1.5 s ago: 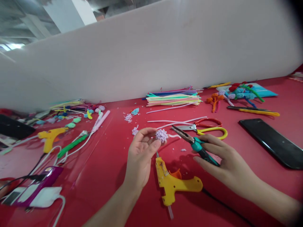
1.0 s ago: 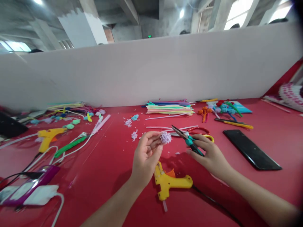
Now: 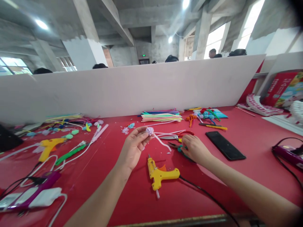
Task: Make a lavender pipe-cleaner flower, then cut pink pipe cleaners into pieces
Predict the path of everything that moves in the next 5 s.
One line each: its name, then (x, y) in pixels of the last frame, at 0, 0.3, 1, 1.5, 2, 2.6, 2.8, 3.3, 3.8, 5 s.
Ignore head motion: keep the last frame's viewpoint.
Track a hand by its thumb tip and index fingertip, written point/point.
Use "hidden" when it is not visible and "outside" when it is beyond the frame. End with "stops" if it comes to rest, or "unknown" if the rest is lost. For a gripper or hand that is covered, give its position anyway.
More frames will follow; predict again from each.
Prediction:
lavender pipe-cleaner flower: (150, 131) (152, 132) (164, 135) (169, 129) (168, 132) (167, 134) (166, 133) (165, 133) (163, 132) (168, 124)
small lavender pipe-cleaner piece: (169, 147) (169, 143) (170, 132) (172, 123) (169, 128) (168, 127) (168, 127) (169, 128) (167, 127) (172, 124)
left hand: (147, 134)/(146, 128) (152, 135)/(150, 129) (164, 139)/(162, 132) (169, 124)/(171, 125) (168, 129)/(171, 131) (168, 128)/(170, 130) (166, 126)/(167, 129) (166, 127)/(167, 130) (164, 127)/(165, 129) (171, 127)/(170, 122)
right hand: (181, 148)/(182, 148) (171, 151)/(170, 151) (174, 132)/(170, 131) (175, 123)/(172, 119) (174, 129)/(170, 128) (172, 129)/(171, 131) (173, 126)/(174, 129) (171, 128)/(171, 129) (172, 130)/(169, 127) (175, 122)/(173, 125)

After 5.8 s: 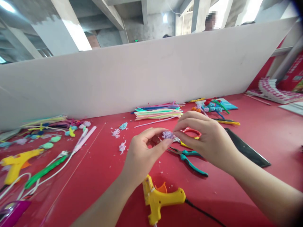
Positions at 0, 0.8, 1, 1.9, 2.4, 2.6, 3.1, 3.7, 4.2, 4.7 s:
lavender pipe-cleaner flower: (168, 135) (168, 136) (167, 135) (168, 134) (160, 146) (160, 157) (150, 158) (132, 154) (125, 159) (132, 158)
yellow hot glue gun: (156, 199) (156, 199) (156, 199) (156, 199) (156, 199) (156, 199) (156, 199) (156, 199) (167, 177) (196, 159)
small lavender pipe-cleaner piece: hidden hidden hidden (175, 132) (176, 136) (175, 140) (166, 159) (151, 154) (144, 153) (150, 159)
left hand: (171, 140)/(171, 132) (172, 139)/(173, 134) (167, 136)/(172, 130) (171, 141)/(170, 130) (162, 150)/(165, 140) (163, 159)/(169, 148) (165, 163)/(165, 169) (152, 157)/(149, 160) (143, 158)/(143, 160) (147, 161)/(147, 167)
right hand: (180, 131)/(176, 136) (178, 134)/(174, 136) (182, 129)/(177, 131) (180, 133)/(176, 134) (186, 137)/(183, 140) (182, 148)/(177, 148) (173, 167)/(166, 166) (174, 173)/(167, 169) (178, 187)/(168, 179) (198, 168)/(188, 177)

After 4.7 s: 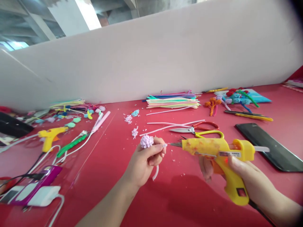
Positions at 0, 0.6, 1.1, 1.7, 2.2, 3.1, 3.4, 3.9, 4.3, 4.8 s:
lavender pipe-cleaner flower: (147, 142) (139, 147) (143, 158) (146, 157) (144, 149) (148, 150) (161, 153) (173, 162) (130, 167) (119, 144)
yellow hot glue gun: (220, 151) (212, 148) (212, 148) (213, 150) (212, 150) (215, 137) (212, 139) (210, 143) (210, 139) (210, 139)
small lavender pipe-cleaner piece: (165, 145) (162, 142) (166, 144) (165, 142) (166, 142) (164, 141) (172, 148) hidden hidden hidden
left hand: (162, 147)/(163, 153) (161, 146)/(162, 147) (163, 147)/(165, 150) (162, 147)/(164, 150) (165, 146)/(166, 150) (162, 146)/(163, 150) (171, 150)/(172, 155) (182, 159)/(184, 164) (120, 165)/(130, 155) (129, 148)/(128, 153)
right hand: (224, 161)/(208, 168) (219, 149)/(211, 174) (217, 151)/(207, 173) (218, 155)/(207, 174) (218, 154)/(206, 172) (205, 141)/(201, 145) (199, 148)/(199, 146) (200, 157)/(203, 157) (197, 151)/(199, 150) (197, 150)/(199, 148)

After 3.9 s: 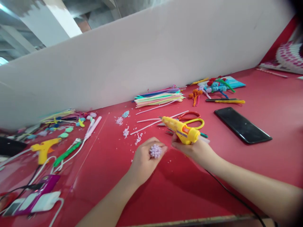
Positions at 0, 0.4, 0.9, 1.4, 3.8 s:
lavender pipe-cleaner flower: (155, 151) (123, 164) (109, 145) (121, 148) (163, 131)
yellow hot glue gun: (183, 131) (185, 127) (185, 127) (186, 128) (192, 130)
left hand: (162, 148)/(165, 152) (113, 163)/(123, 153) (119, 147)/(119, 152) (122, 150)/(122, 151) (172, 140)/(171, 142)
right hand: (176, 144)/(178, 143) (175, 139)/(177, 138) stops

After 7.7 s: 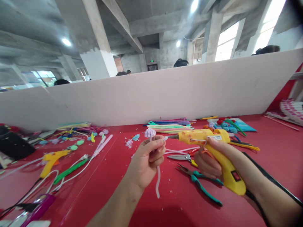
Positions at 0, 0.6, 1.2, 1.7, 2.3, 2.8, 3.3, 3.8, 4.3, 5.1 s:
lavender pipe-cleaner flower: (150, 133) (142, 132) (156, 135) (179, 149) (179, 149) (186, 161) (187, 160) (190, 159) (185, 157) (190, 160)
yellow hot glue gun: (214, 142) (214, 140) (169, 190) (187, 192) stops
small lavender pipe-cleaner piece: (166, 138) (162, 136) (170, 140) (188, 162) (199, 153) (202, 163) (198, 162) (196, 160) hidden hidden
left hand: (164, 142)/(160, 146) (157, 137)/(157, 139) (169, 144)/(166, 148) (188, 165)/(185, 168) (187, 163)/(188, 165) (181, 161)/(187, 170) (181, 162)/(187, 170) (182, 162)/(185, 171) (180, 159)/(185, 167) (180, 162)/(183, 171)

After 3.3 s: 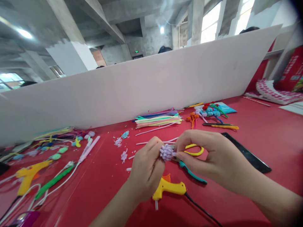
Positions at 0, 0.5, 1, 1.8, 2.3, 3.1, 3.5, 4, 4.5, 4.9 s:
lavender pipe-cleaner flower: (167, 152) (168, 151) (165, 149) (168, 152) (166, 151) (169, 155) (168, 155) (170, 145) (168, 149) (169, 151)
left hand: (160, 156)/(166, 163) (161, 155)/(165, 164) (160, 153)/(165, 160) (161, 155)/(163, 164) (163, 157)/(167, 169) (165, 162)/(167, 175) (165, 163)/(164, 177) (166, 153)/(170, 137) (166, 149)/(171, 140) (168, 150)/(172, 143)
right hand: (180, 154)/(179, 156) (179, 153)/(179, 156) (178, 152)/(176, 152) (180, 152)/(178, 156) (179, 150)/(174, 151) (178, 149)/(177, 153) (180, 156)/(171, 150) (173, 153)/(166, 140) (180, 144)/(177, 146) (180, 146)/(175, 148)

